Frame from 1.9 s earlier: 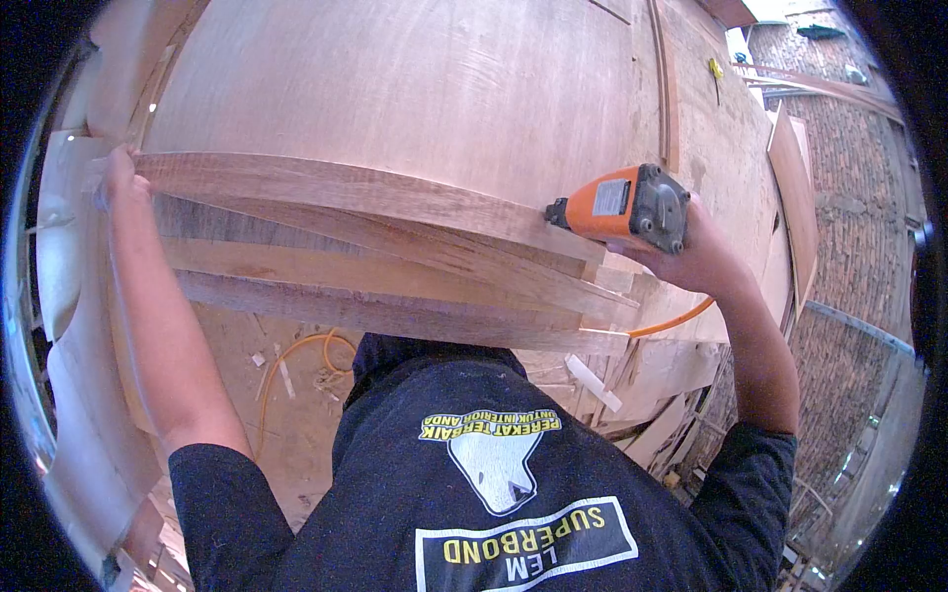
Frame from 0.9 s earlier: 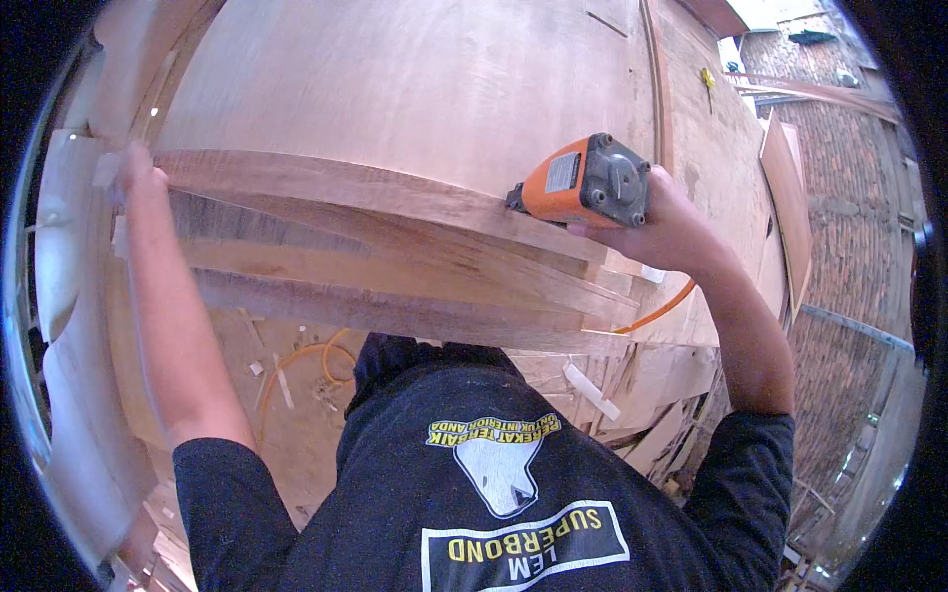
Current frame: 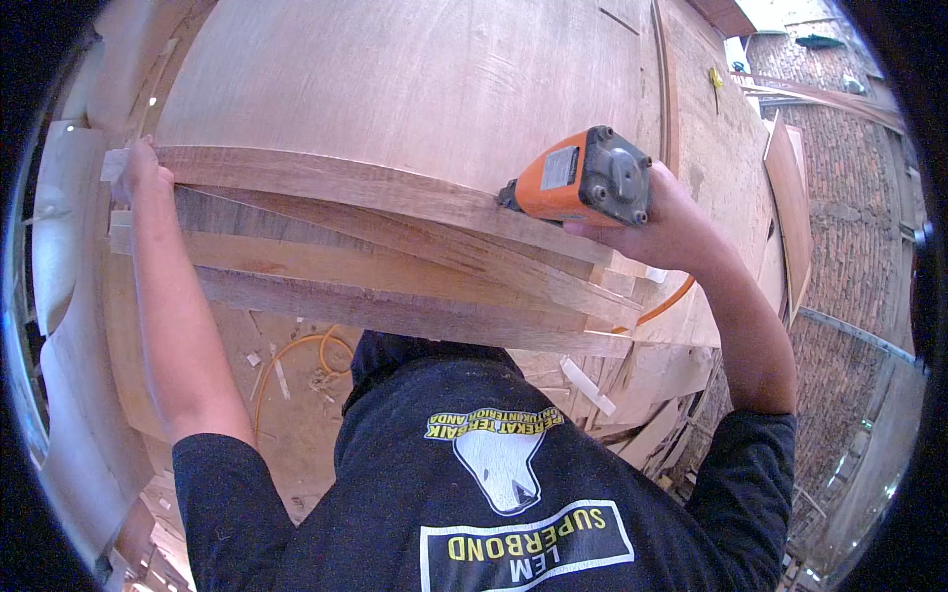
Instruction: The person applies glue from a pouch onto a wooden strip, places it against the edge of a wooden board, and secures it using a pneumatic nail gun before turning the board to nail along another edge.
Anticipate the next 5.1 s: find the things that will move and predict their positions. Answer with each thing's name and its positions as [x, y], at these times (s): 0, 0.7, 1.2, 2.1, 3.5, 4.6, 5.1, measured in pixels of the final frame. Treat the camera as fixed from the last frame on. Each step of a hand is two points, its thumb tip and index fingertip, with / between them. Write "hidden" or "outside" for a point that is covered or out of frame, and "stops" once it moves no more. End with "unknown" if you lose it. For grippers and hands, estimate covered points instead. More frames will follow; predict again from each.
orange pneumatic nail gun: [578, 181] [572, 187] [712, 317] [712, 354] [482, 157] [361, 113] [363, 121]
left hand: [147, 132]/[148, 142] [148, 130]/[142, 151] [150, 123]/[153, 137] [283, 192]/[255, 77] [264, 204]/[302, 128] [269, 195]/[295, 128] unknown
right hand: [574, 230]/[576, 194] [575, 235]/[578, 199] [684, 340]/[713, 299] [696, 378]/[708, 352] [463, 201]/[485, 164] [343, 171]/[361, 118] [344, 169]/[368, 128]

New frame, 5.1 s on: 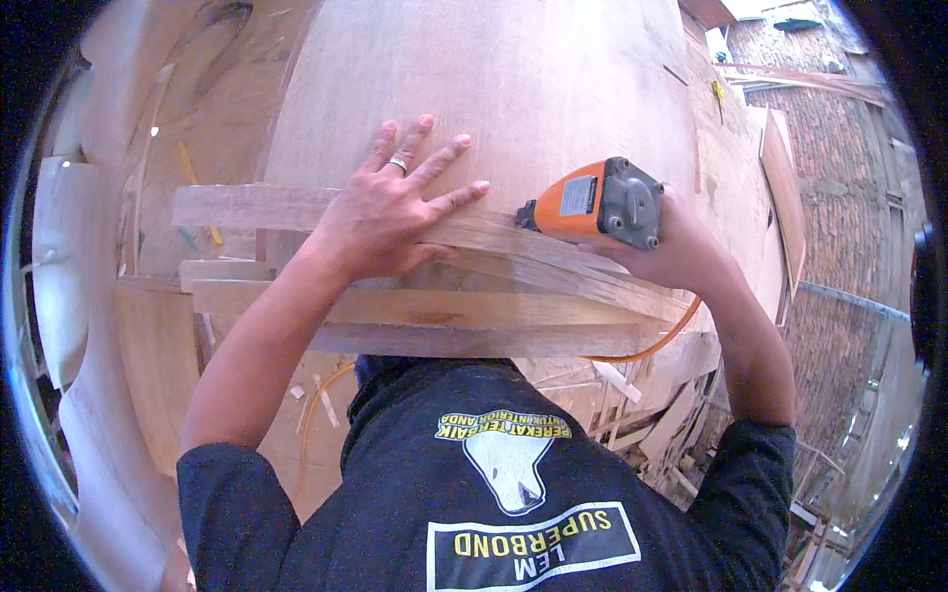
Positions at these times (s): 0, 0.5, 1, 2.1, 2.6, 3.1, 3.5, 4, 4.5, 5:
orange pneumatic nail gun: [592, 206] [592, 208] [694, 322] [647, 311] [522, 199] [481, 184] [486, 187] [391, 152] [400, 157] [399, 167]
right hand: [587, 247]/[589, 209] [597, 253]/[598, 213] [676, 356]/[690, 315] [616, 349]/[647, 301] [500, 255]/[518, 199] [470, 230]/[480, 184] [480, 230]/[492, 193] [375, 214]/[386, 166] [393, 208]/[395, 162] [404, 209]/[404, 171]

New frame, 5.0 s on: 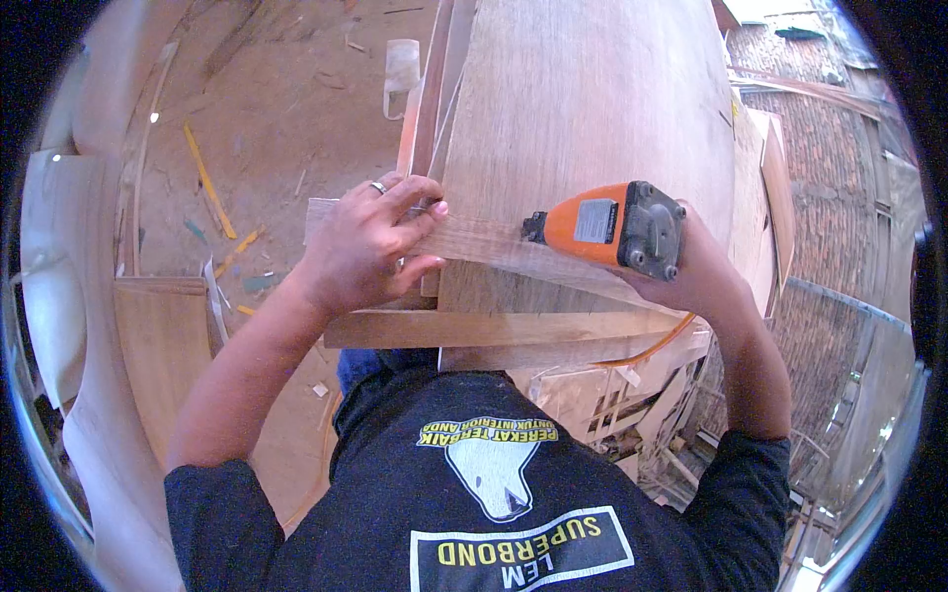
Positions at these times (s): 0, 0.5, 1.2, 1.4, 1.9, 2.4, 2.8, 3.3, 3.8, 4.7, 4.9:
orange pneumatic nail gun: [610, 228] [571, 210] [583, 218] [577, 215] [583, 207] [582, 217] [579, 211] [579, 209] [683, 276] [703, 319] [696, 310]
left hand: [424, 263]/[443, 214] [429, 268]/[444, 217] [429, 267]/[444, 217] [429, 268]/[443, 217] [427, 267]/[445, 217] [430, 265]/[444, 217] [432, 267]/[446, 217] [430, 267]/[445, 217] [447, 272]/[461, 198] [504, 293]/[494, 243] [506, 300]/[488, 252]
right hand: [617, 266]/[614, 232] [570, 259]/[572, 214] [577, 261]/[582, 221] [578, 260]/[580, 220] [579, 256]/[579, 214] [591, 266]/[593, 223] [581, 261]/[584, 217] [580, 260]/[581, 214] [677, 328]/[682, 282] [698, 320]/[704, 318] [692, 310]/[703, 311]

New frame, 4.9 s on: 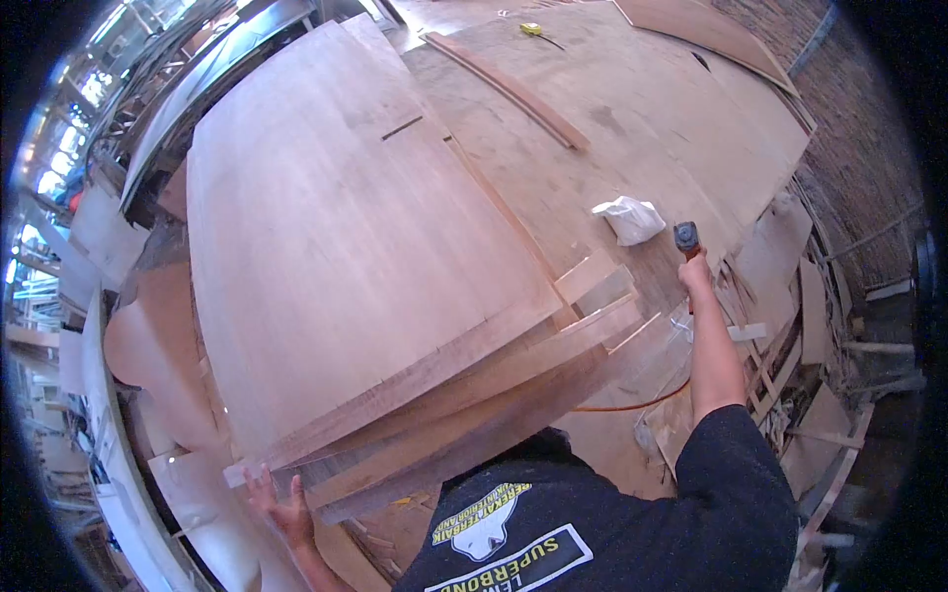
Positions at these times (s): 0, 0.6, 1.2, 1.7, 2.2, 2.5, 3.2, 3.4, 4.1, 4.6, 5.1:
orange pneumatic nail gun: [690, 258] [671, 244] [668, 250] [701, 278] [758, 327] [684, 435] [229, 477] [226, 476] [231, 469] [250, 490] [567, 444]
left hand: [299, 481]/[264, 466] [315, 482]/[277, 465] [326, 487]/[277, 466] [300, 489]/[256, 480] [247, 476]/[223, 463] [253, 484]/[231, 465] [260, 505]/[240, 486] [260, 506]/[240, 486] [262, 505]/[243, 484] [234, 517]/[199, 493] [266, 482]/[235, 466]
right hand: [683, 265]/[700, 248] [663, 262]/[689, 239] [666, 271]/[679, 246] [683, 297]/[694, 277] [737, 342]/[749, 324] [637, 457]/[665, 428] [248, 506]/[236, 476] [243, 503]/[232, 476] [242, 495]/[236, 472] [272, 513]/[249, 463] [521, 472]/[540, 465]

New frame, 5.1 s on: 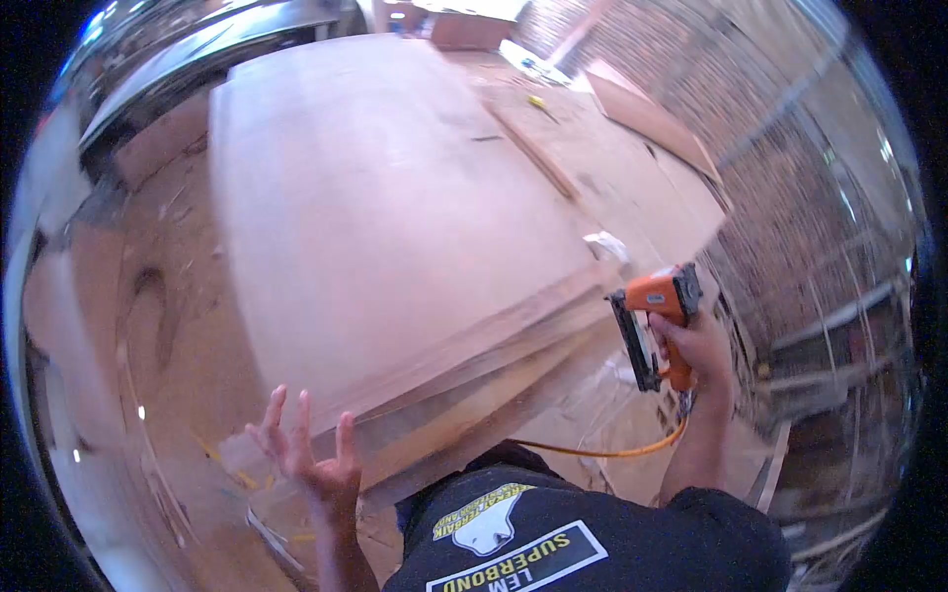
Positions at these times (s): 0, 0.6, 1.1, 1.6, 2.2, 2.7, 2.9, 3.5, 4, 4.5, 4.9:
orange pneumatic nail gun: [661, 311] [654, 262] [636, 269] stops
large plywood board: [385, 192] [385, 192] [385, 192] [358, 180] [339, 202] [333, 228] [348, 242] [355, 253] [398, 274] [429, 285] [399, 269]
long thin wooden strip: [444, 358] [444, 358] [444, 358] [410, 354] [369, 375] [380, 432] [399, 468] [412, 473] [470, 499] [497, 509] outside
left hand: [341, 422]/[305, 393] [465, 356]/[436, 335] [436, 382]/[400, 382] [302, 367]/[259, 362] [234, 358]/[217, 379] [209, 403]/[194, 428] [234, 450]/[222, 474] [335, 546]/[356, 526] [369, 553]/[359, 525] [386, 566]/[369, 544] outside
right hand: [652, 318]/[655, 319] [653, 272]/[658, 259] [621, 234]/[620, 224] [567, 259]/[576, 254] [553, 287]/[562, 287] [554, 342]/[566, 333] [570, 363]/[575, 346] [571, 366]/[570, 323] [607, 393]/[599, 350] [627, 394]/[620, 353] [595, 429]/[577, 384]

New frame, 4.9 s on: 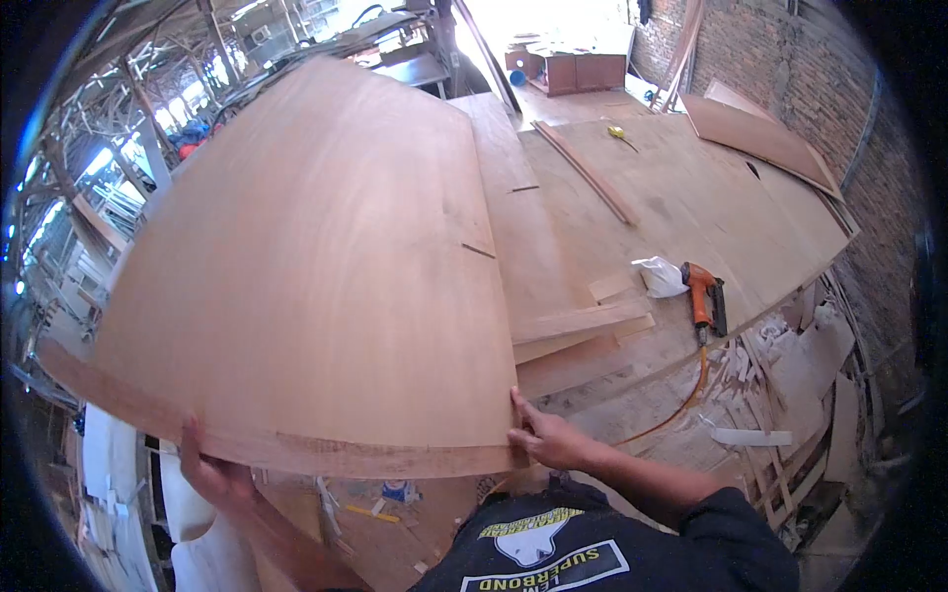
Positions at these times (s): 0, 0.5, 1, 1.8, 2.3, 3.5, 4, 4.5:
orange pneumatic nail gun: [702, 295] [702, 295] [702, 295] [702, 295] [702, 295] [702, 295] [701, 286] [729, 251]
large plywood board: [333, 259] [499, 109] [601, 244] [575, 255] [518, 258] [464, 216] stops
long thin wooden strip: [281, 451] [534, 31] [722, 412] [661, 457] [582, 439] [514, 347] stops
left hand: [181, 422]/[187, 396] [367, 473]/[260, 235] [462, 387]/[450, 362] [428, 373]/[429, 371] [354, 365]/[359, 366] [468, 274]/[461, 251] [542, 279]/[521, 251] [543, 283]/[525, 252]
right hand: [510, 435]/[520, 389] [573, 76]/[508, 46] [746, 310]/[733, 301] [727, 366]/[718, 364] [658, 320]/[647, 317] [713, 307]/[719, 312] [695, 305]/[707, 294] [737, 269]/[740, 256]

